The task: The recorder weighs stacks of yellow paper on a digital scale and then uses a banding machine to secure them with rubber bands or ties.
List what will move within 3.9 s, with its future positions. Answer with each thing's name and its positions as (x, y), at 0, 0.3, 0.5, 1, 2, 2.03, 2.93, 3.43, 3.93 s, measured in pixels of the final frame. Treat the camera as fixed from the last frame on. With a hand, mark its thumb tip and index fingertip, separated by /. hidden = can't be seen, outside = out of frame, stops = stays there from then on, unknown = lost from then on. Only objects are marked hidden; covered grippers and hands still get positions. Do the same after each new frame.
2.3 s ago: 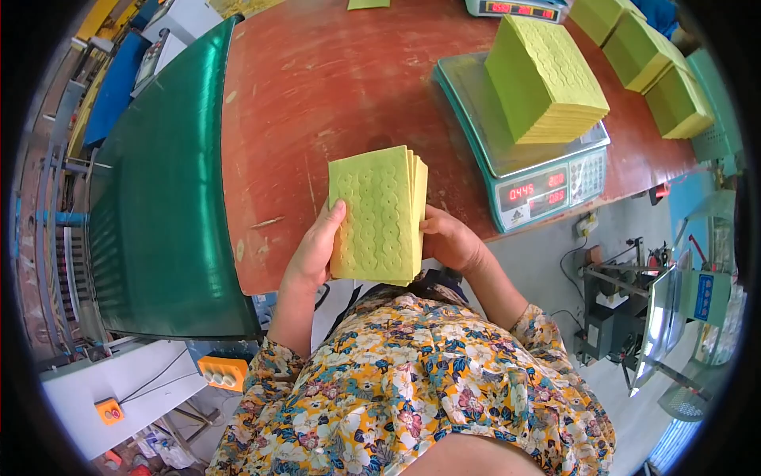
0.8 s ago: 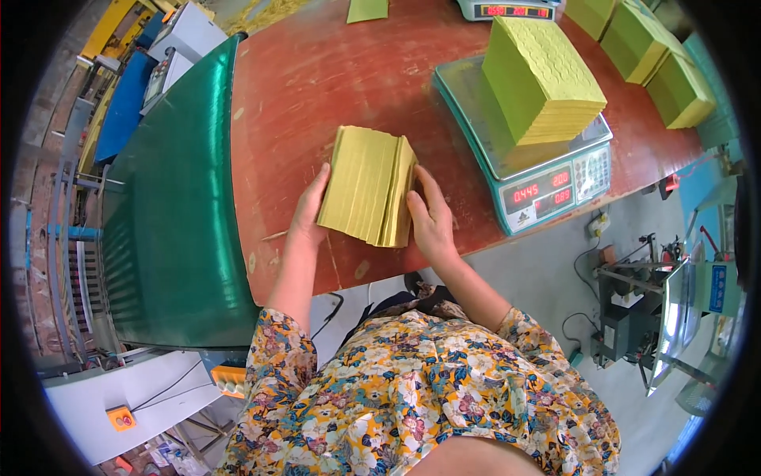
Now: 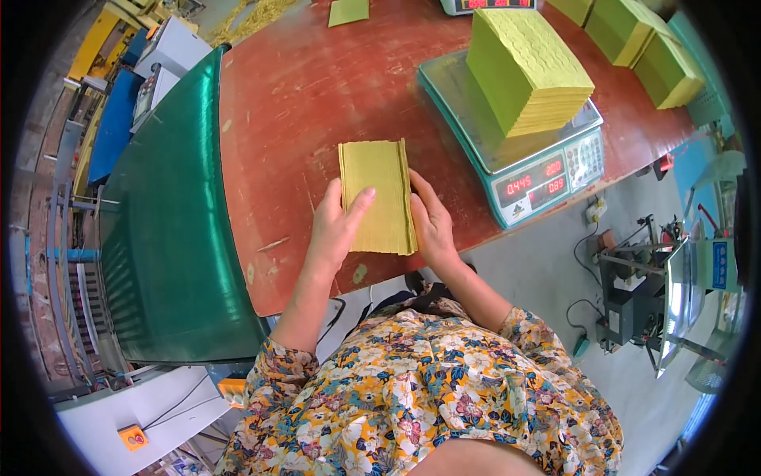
stack of embossed yellow paper: (377, 198) (369, 183) (362, 177) (347, 202) (371, 220) (370, 219) (523, 72) (559, 23) (557, 29)
left hand: (369, 191)/(364, 176) (382, 192)/(345, 156) (383, 226)/(320, 161) (392, 258)/(298, 215) (339, 215)/(346, 204) (340, 214)/(349, 206) (451, 75)/(429, 52) outside/(507, 11) outside/(503, 20)
right hand: (412, 199)/(410, 175) (408, 196)/(402, 163) (402, 210)/(393, 184) (391, 240)/(383, 218) (411, 179)/(390, 195) (416, 180)/(394, 195) (555, 62)/(530, 49) (567, 2)/(543, 15) (568, 10)/(541, 18)

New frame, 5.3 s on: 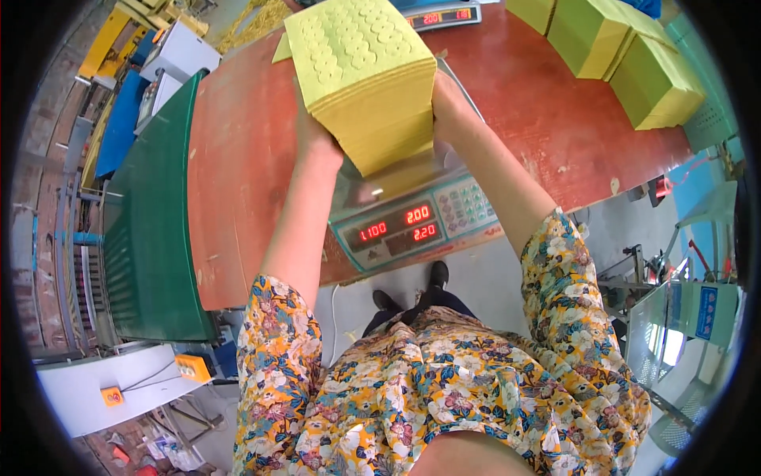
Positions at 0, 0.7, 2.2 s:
stack of embossed yellow paper: (361, 62) (343, 79) (343, 79)
left hand: (309, 83)/(330, 74) (320, 321)/(330, 320) (324, 281)/(332, 282)
right hand: (411, 57)/(390, 66) (418, 316)/(408, 314) (480, 256)/(465, 260)

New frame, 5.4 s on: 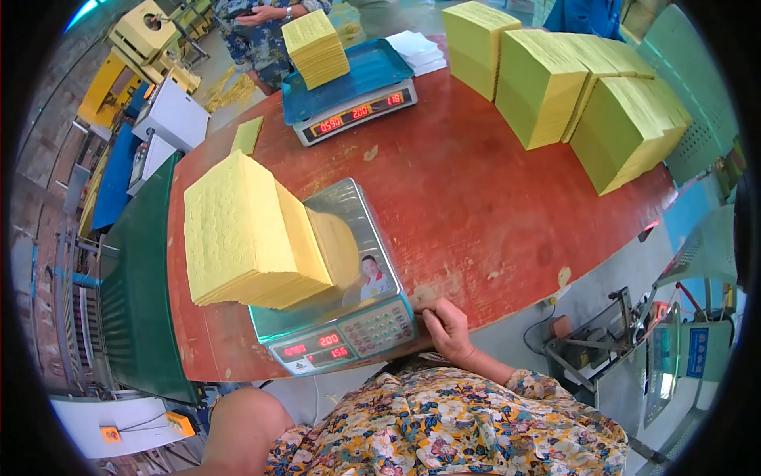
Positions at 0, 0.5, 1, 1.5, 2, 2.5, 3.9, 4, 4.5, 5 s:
small stack of embossed yellow paper: (310, 36) (310, 36) (310, 36) (310, 36) (310, 36) (306, 36) (386, 54) (392, 92) (330, 355) (288, 356)
right hand: (427, 312)/(420, 308) (427, 311)/(419, 305) (430, 307)/(421, 306) (436, 225)/(427, 230) (324, 45)/(313, 22) (329, 45)/(325, 33) (455, 50)/(432, 47) (477, 107)/(450, 96) (388, 418)/(364, 414) (329, 381)/(340, 309)

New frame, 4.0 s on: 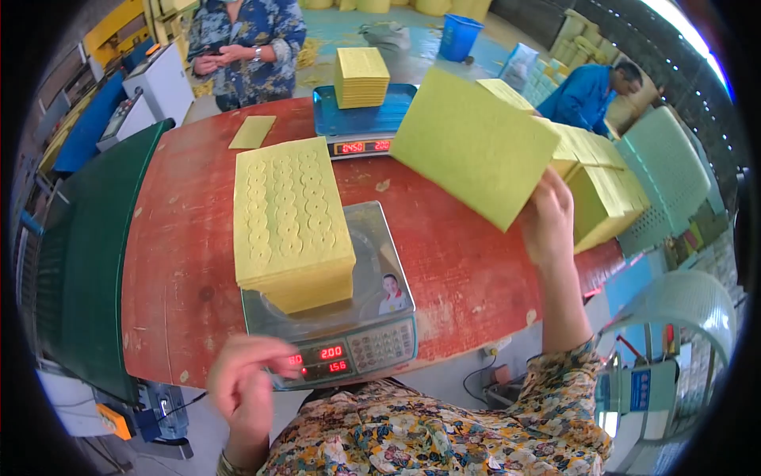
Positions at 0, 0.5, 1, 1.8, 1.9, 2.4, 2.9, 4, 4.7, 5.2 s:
stack of embossed yellow paper: (293, 217) (293, 217) (293, 217) (293, 217) (293, 217) (293, 217) (306, 262) stops
small stack of embossed yellow paper: (473, 145) (416, 350) (356, 368) (286, 197) (286, 197) (288, 209) (300, 193) (280, 217) stops
left hand: (262, 374)/(277, 347) (391, 378)/(421, 315) (321, 380)/(353, 313) (252, 161)/(262, 170) (251, 161)/(260, 169) (255, 171)/(260, 178) (223, 148)/(274, 144) (184, 202)/(199, 189) (213, 335)/(194, 316) (195, 314)/(191, 301)
right hand: (534, 176)/(515, 163) (442, 412)/(440, 402) (458, 353)/(432, 303) (320, 139)/(326, 150) (322, 138)/(330, 149) (322, 149)/(335, 157) (363, 128)/(335, 139) (430, 167)/(416, 157) (456, 300)/(448, 297) (453, 298)/(446, 295)

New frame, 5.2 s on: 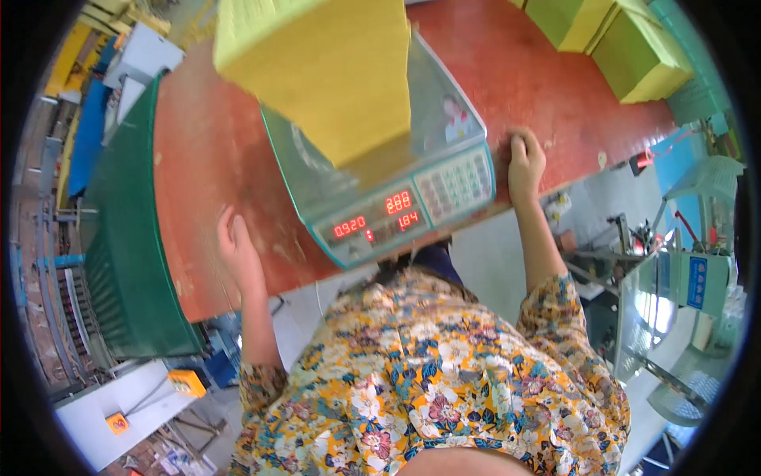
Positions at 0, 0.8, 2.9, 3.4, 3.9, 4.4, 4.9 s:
stack of embossed yellow paper: (333, 86) (333, 86) (333, 86) (357, 105) (414, 83) (501, 72) (599, 73)
thick stack of embossed yellow paper: (359, 133) (359, 133) (359, 133) (385, 137) (443, 127) (510, 115) (604, 101)
small stack of embossed yellow paper: (303, 30) (303, 30) (303, 30) (335, 8) (426, 6) (537, 7) (618, 47)
left hand: (237, 219)/(232, 208) (247, 56)/(248, 35) (208, 211)/(240, 186) (312, 100)/(315, 93) (280, 4)/(340, 6) outside (601, 39)/(592, 50)
right hand: (516, 138)/(508, 135) (500, 146)/(493, 143) (507, 123)/(499, 102) (417, 72)/(397, 62) (476, 79)/(459, 77) (502, 96)/(483, 90) (603, 98)/(591, 94)

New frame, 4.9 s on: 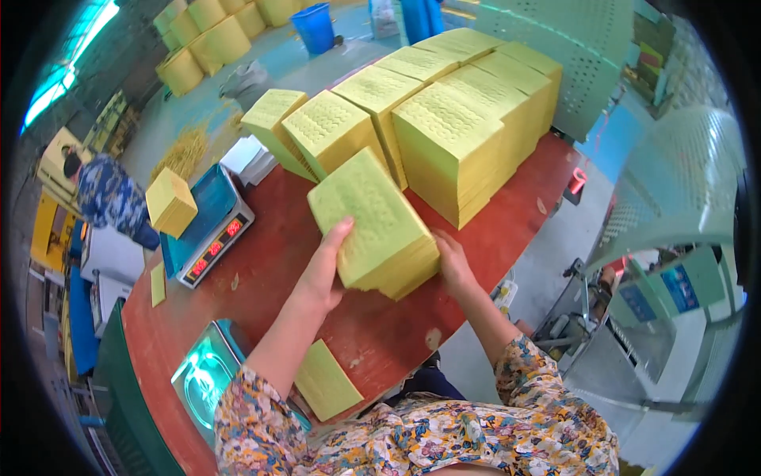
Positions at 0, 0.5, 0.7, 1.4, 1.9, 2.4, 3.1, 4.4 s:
stack of embossed yellow paper: (383, 244) (408, 205) (399, 203) (416, 214) stops
thick stack of embossed yellow paper: (404, 271) (409, 248) (419, 238) (423, 243) stops
small stack of embossed yellow paper: (365, 217) (406, 171) (395, 169) (396, 161) stops
left hand: (347, 218)/(365, 218) (396, 172)/(370, 183) (404, 204)/(366, 196) (439, 451)/(442, 453) (554, 475)/(562, 468) (583, 434)/(611, 423) (579, 439)/(605, 426) (366, 380)/(362, 362)
right hand: (433, 235)/(425, 231) (445, 267)/(440, 257) (443, 250)/(438, 241) (448, 442)/(432, 438) outside/(557, 475) (587, 430)/(592, 421) (582, 408)/(588, 400) (431, 442)/(423, 432)

